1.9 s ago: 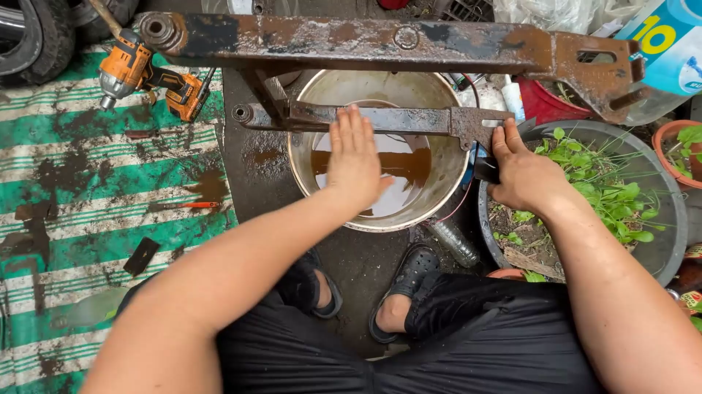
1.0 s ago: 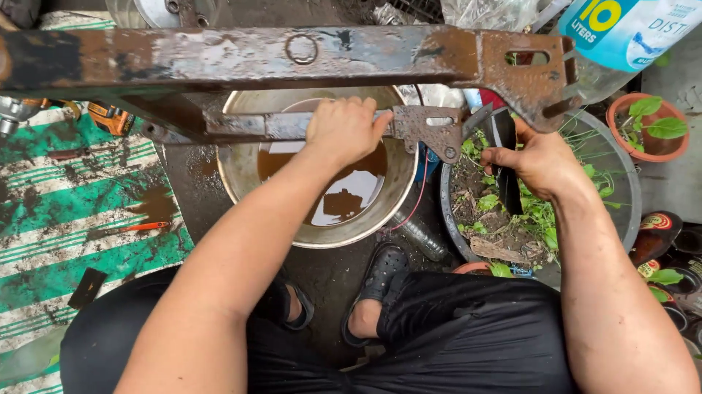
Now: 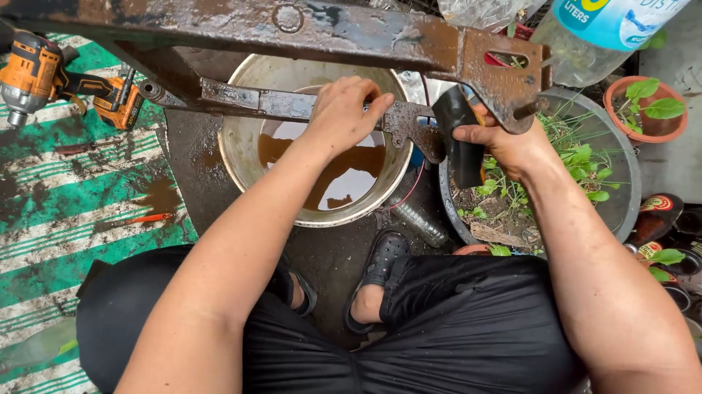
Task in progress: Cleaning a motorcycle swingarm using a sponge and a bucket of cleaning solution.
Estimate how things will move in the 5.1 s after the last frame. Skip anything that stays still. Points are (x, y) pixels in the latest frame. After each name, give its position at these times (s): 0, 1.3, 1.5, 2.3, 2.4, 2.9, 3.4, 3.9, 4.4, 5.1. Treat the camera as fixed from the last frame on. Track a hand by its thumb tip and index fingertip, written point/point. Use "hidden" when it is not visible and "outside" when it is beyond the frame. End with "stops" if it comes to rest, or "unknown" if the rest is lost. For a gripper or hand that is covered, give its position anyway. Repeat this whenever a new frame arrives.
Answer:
rusty metal motorcycle swingarm: (287, 22) (282, 23) (288, 29) (322, 37) (317, 45) (304, 66) (285, 57) (272, 64) (276, 61) (306, 53)
yellow sponge with black scouring sheet: (461, 134) (472, 96) (431, 121) (446, 129) (448, 124) (426, 136) (570, 47) (481, 32) (489, 32) (431, 127)
left hand: (391, 94)/(379, 102) (345, 68)/(334, 93) (342, 76)/(324, 104) (363, 92)/(328, 114) (364, 137)/(336, 121) (356, 143)/(329, 118) (368, 131)/(320, 135) (362, 127)/(315, 148) (364, 132)/(314, 139) (354, 147)/(333, 120)
right hand: (453, 131)/(475, 113) (511, 115)/(512, 131) (430, 168)/(425, 142) (420, 166)/(421, 139) (427, 150)/(424, 134) (404, 146)/(403, 140) (584, 56)/(603, 62) (457, 80)/(443, 62) (460, 64)/(455, 58) (436, 152)/(428, 133)

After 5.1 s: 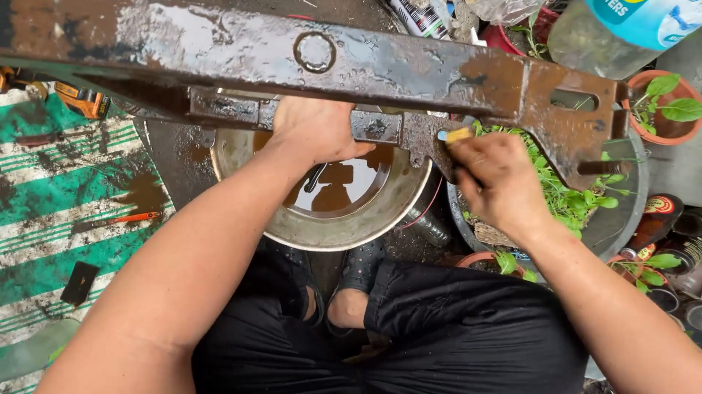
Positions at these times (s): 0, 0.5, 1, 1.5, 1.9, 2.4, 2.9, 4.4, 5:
rusty metal motorcycle swingarm: (315, 53) (314, 56) (325, 68) (310, 88) (299, 90) (306, 63) (314, 52) (392, 26) (381, 3)
yellow sponge with black scouring sheet: (454, 143) (448, 127) (459, 133) (473, 149) (450, 146) (445, 136) (464, 135) hidden (425, 129)
left hand: (365, 158)/(341, 125) (372, 143)/(337, 136) (365, 136)/(332, 134) (364, 137)/(332, 140) (364, 140)/(333, 144) (366, 145)/(337, 148) (362, 148)/(334, 131) (378, 140)/(354, 111) (388, 143)/(349, 102)
right hand: (458, 171)/(451, 150) (462, 162)/(441, 131) (500, 155)/(463, 128) (497, 161)/(473, 139) (492, 157)/(448, 139) (468, 167)/(430, 141) (475, 171)/(440, 139) (366, 186)/(364, 175) (435, 159)/(443, 146)

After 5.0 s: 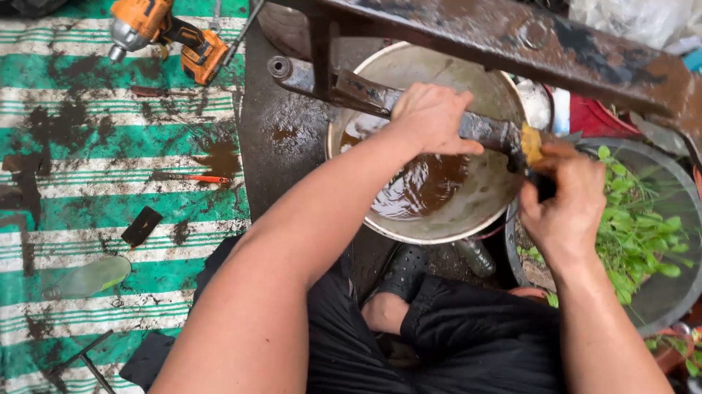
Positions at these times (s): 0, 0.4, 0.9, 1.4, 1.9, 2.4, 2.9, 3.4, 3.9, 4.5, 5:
rusty metal motorcycle swingarm: (516, 35) (490, 53) (464, 71) (449, 62) (452, 62) (441, 64) (442, 62) (443, 58) (456, 66) (479, 75) (457, 67)
yellow sponge with black scouring sheet: (531, 150) (527, 165) (526, 171) (611, 169) (505, 138) (556, 157) (560, 154) (545, 148) (561, 153) (555, 152) (516, 139)
left hand: (486, 157)/(453, 116) (447, 150)/(442, 122) (434, 139)/(430, 141) (431, 135)/(438, 130) (438, 124)/(438, 130) stops
right hand: (535, 179)/(546, 169) (543, 199)/(524, 166) (550, 205)/(529, 164) (612, 188)/(601, 160) (517, 165)/(512, 148) (554, 180)/(554, 149) (535, 169)/(539, 146) (516, 163)/(517, 131) (557, 172)/(554, 153) (538, 179)/(539, 151) (531, 171)/(518, 160)

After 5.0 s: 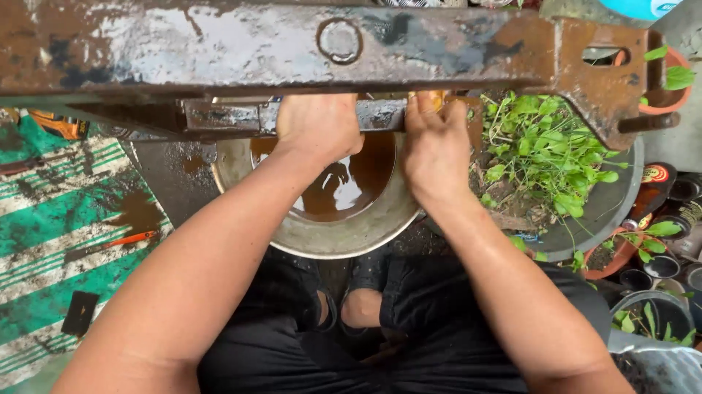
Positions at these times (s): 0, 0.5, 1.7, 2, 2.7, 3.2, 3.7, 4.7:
rusty metal motorcycle swingarm: (340, 42) (329, 42) (333, 40) (340, 38) (344, 37) (353, 37) (351, 24) (362, 20)
yellow sponge with black scouring sheet: (430, 103) (497, 107) (450, 107) (459, 121) (429, 97) (427, 102) (433, 94) (438, 95)
left hand: (342, 115)/(343, 120) (337, 120)/(342, 132) (344, 129)/(344, 122) (340, 128)/(342, 125) (345, 129)/(349, 121) (343, 126)/(346, 112) (339, 117)/(342, 101) (348, 106)/(347, 99)
right hand: (453, 134)/(439, 124) (503, 128)/(485, 112) (460, 168)/(428, 110) (472, 164)/(442, 119) (439, 164)/(417, 98) (447, 162)/(416, 103) (439, 140)/(420, 93) (442, 136)/(426, 99)

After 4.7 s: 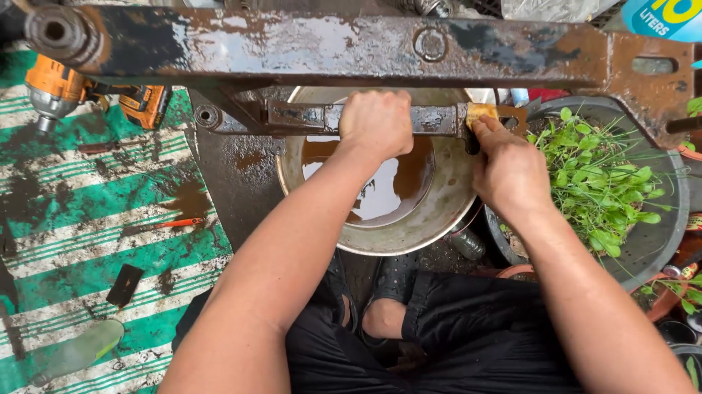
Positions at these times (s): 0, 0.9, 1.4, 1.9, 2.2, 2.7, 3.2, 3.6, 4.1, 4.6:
rusty metal motorcycle swingarm: (417, 47) (394, 50) (379, 53) (381, 40) (375, 42) (361, 57) (364, 43) (375, 40) (371, 46) (355, 40)
yellow sponge with black scouring sheet: (479, 118) (470, 112) (471, 133) (502, 139) (492, 146) (483, 141) (473, 129) (497, 132) (486, 137) (489, 127)
left hand: (394, 121)/(394, 115) (393, 126)/(390, 118) (391, 127)/(388, 114) (390, 129)/(386, 118) (388, 129)/(385, 114) (388, 132)/(386, 122) (377, 129)/(382, 115) (377, 126)/(383, 115) (387, 133)/(383, 116) (390, 138)/(382, 115)
right hand: (479, 155)/(467, 121) (437, 154)/(461, 112) (434, 174)/(459, 132) (521, 157)/(501, 135) (521, 171)/(505, 143) (494, 169)/(474, 133) (483, 153)/(472, 134) (517, 171)/(506, 128) (500, 158)/(475, 126) (501, 143)/(477, 124)

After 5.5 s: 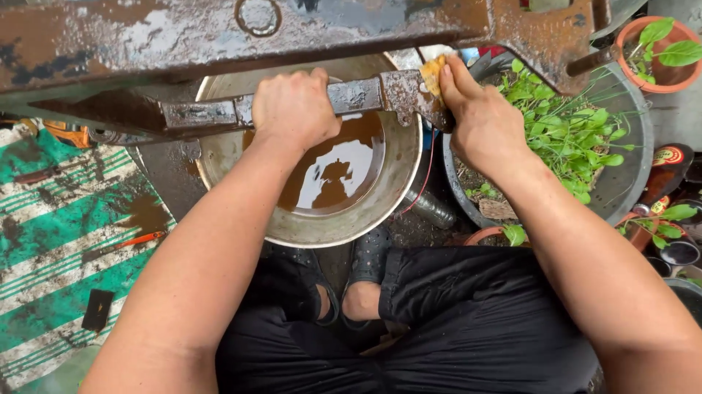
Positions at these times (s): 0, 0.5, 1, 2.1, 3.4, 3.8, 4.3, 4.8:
rusty metal motorcycle swingarm: (258, 21) (270, 20) (269, 22) (273, 23) (292, 18) (294, 23) (286, 30) (267, 23)
yellow sponge with black scouring sheet: (435, 80) (441, 122) (391, 70) (428, 67) (392, 87) (395, 101) (400, 88) (426, 100)
right hand: (475, 123)/(442, 73) (459, 155)/(450, 104) (391, 102)/(395, 71) (437, 100)/(421, 79) (413, 116)/(390, 89) (411, 121)/(393, 98) (428, 108)/(401, 96) (441, 124)/(420, 104)

